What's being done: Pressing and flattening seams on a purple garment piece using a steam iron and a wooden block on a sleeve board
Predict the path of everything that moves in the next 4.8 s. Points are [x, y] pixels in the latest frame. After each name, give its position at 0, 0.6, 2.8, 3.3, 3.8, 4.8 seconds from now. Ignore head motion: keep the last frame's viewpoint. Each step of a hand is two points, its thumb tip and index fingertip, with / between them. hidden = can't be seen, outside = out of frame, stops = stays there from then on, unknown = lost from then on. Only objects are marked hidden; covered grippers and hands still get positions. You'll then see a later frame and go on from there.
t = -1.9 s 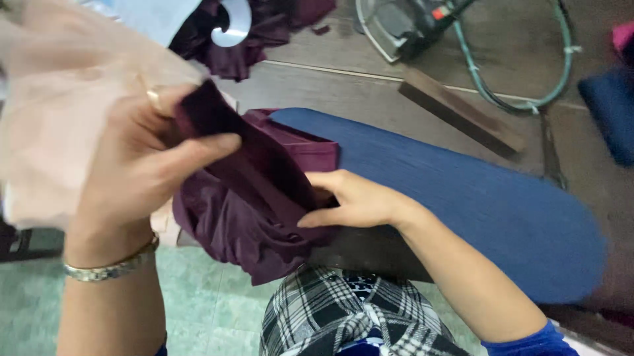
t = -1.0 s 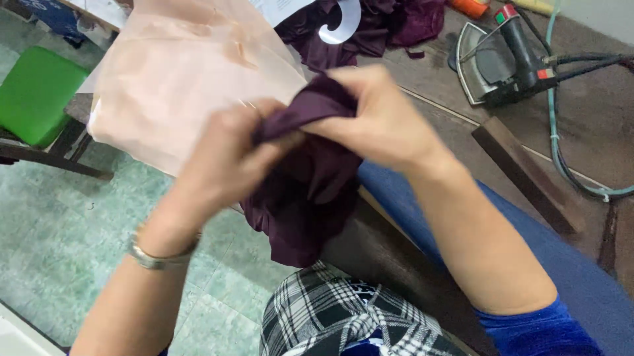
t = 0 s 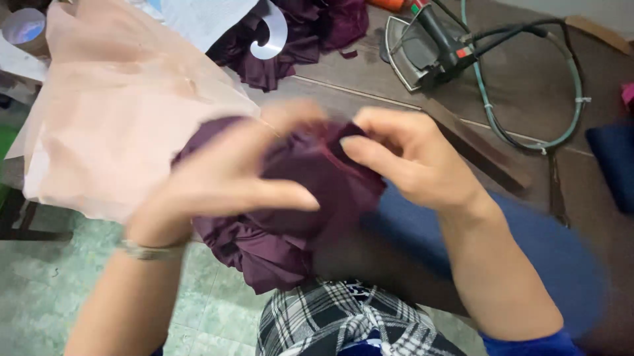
purple velvet garment piece: [287, 213] [201, 171] [171, 155] [217, 146] [325, 195] [358, 206]
left hand: [309, 180]/[289, 116] [61, 67]/[77, 22] unknown
right hand: [346, 144]/[361, 161] [285, 211]/[289, 202] [261, 189]/[271, 166] [422, 201]/[417, 179] [544, 217]/[542, 217] [519, 269]/[523, 271]

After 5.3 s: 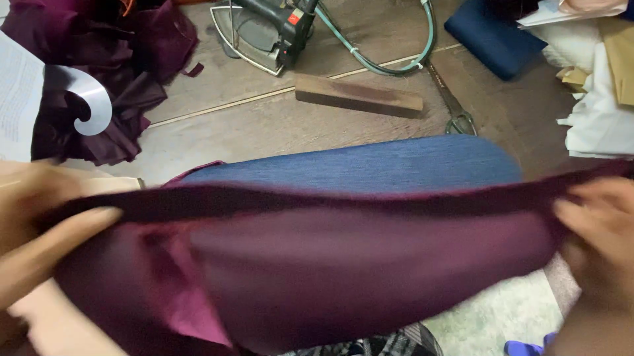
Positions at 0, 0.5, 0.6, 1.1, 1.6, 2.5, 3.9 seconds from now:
purple velvet garment piece: [277, 272] [278, 240] [278, 239] [275, 247] [275, 239] [279, 242] [259, 222]
right hand: [554, 209]/[556, 184] [449, 177]/[453, 170] [448, 183]/[450, 167] [456, 187]/[455, 172] [451, 185]/[448, 169] [466, 189]/[468, 172] [292, 25]/outside

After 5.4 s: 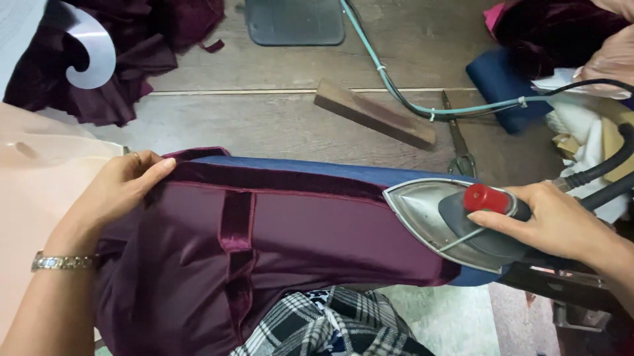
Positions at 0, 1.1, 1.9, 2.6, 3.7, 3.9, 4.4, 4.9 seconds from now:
purple velvet garment piece: [267, 242] [254, 248] [257, 245] [245, 241] [249, 243] [247, 245] [251, 255] [269, 244]
steam iron: [461, 220] [321, 183] [334, 188] [410, 88] [297, 20] stops
dark wooden block: [374, 115] [374, 115] [374, 115] [374, 115] [370, 112] [358, 98] [311, 178] [410, 188]
left hand: [172, 161]/[162, 183] [154, 162]/[145, 152] [157, 168]/[158, 163] [182, 163]/[190, 158] [174, 163]/[194, 157] [171, 163]/[192, 158] [173, 163]/[191, 158] [278, 177]/[269, 141]
right hand: [474, 218]/[472, 208] [295, 182]/[345, 178] [306, 178]/[354, 182] [400, 48]/[428, 71] [376, 128]/[373, 97] [367, 123]/[364, 88] [321, 201]/[303, 159] [428, 217]/[426, 168]

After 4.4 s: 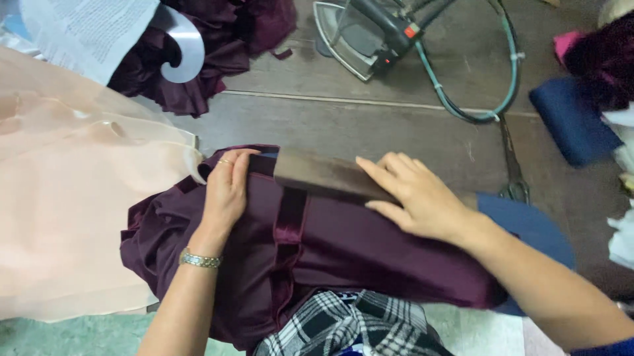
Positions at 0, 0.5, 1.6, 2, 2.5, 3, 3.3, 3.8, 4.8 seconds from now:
purple velvet garment piece: [297, 247] [318, 239] [297, 248] [295, 244] [295, 242] [299, 242] [301, 233] [306, 232] [315, 257]
dark wooden block: [367, 182] [461, 205] [392, 176] [381, 189] [453, 211] [375, 104] [364, 111] [375, 121] [375, 121]
left hand: [243, 154]/[256, 151] [334, 178]/[330, 144] [264, 160]/[264, 144] [258, 158]/[262, 142] [256, 158]/[263, 143] [257, 159]/[266, 144] [257, 160]/[267, 145] [255, 170]/[258, 155] [236, 192]/[249, 183]
right hand: [373, 205]/[361, 163] [479, 236]/[483, 187] [402, 208]/[401, 156] [379, 212]/[374, 168] [459, 241]/[465, 190] [386, 125]/[387, 89] [366, 127]/[372, 100] [470, 158]/[470, 156] [521, 259]/[529, 253]

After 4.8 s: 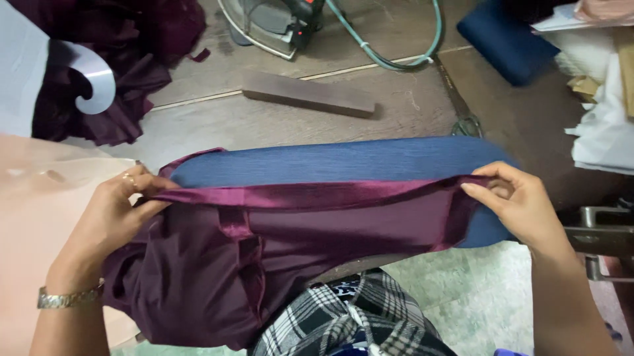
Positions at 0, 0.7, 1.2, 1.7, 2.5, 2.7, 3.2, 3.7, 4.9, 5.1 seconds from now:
purple velvet garment piece: [263, 242] [266, 249] [311, 246] [297, 302] [286, 236] [289, 234] [289, 242] [277, 243] [287, 229] [290, 228]
steam iron: [269, 20] [269, 20] [269, 20] [269, 20] [269, 20] [269, 20] [269, 20] [266, 11] [381, 196] [333, 195]
left hand: [169, 202]/[180, 190] [194, 232]/[198, 232] [240, 273]/[224, 259] [38, 341]/[53, 319] [154, 184]/[153, 197] [162, 186]/[157, 191] [232, 181]/[221, 152] [230, 172]/[217, 147] [157, 183]/[146, 205] [158, 186]/[147, 204]
right hand: [466, 188]/[472, 180] [289, 215]/[284, 219] unknown

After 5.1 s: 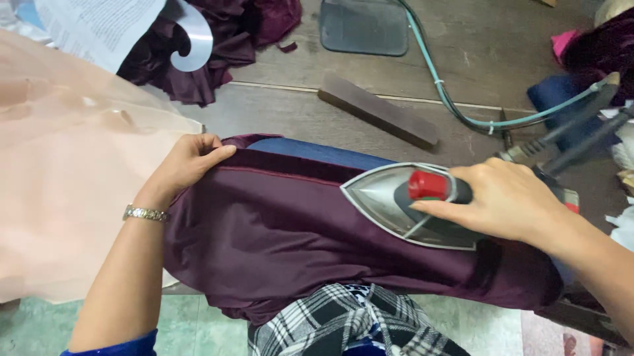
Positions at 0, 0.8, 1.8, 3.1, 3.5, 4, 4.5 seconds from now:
purple velvet garment piece: [317, 227] [318, 230] [318, 230] [337, 238] [323, 236] [315, 232] [335, 240]
steam iron: [416, 203] [319, 179] [437, 52] [377, 30] stops
dark wooden block: [378, 113] [378, 113] [378, 113] [378, 104] [388, 167] [469, 192] [385, 106]
left hand: [234, 148]/[218, 161] [188, 124]/[194, 130] [209, 129]/[216, 122] [254, 144]/[257, 138] [255, 147]/[259, 142] [250, 146]/[255, 145] [239, 153]/[241, 146]
right hand: [416, 208]/[443, 202] [277, 172]/[326, 158] [430, 30]/[448, 39] [404, 127]/[401, 89] [412, 194]/[405, 152] [490, 225]/[497, 178] [398, 128]/[400, 97]

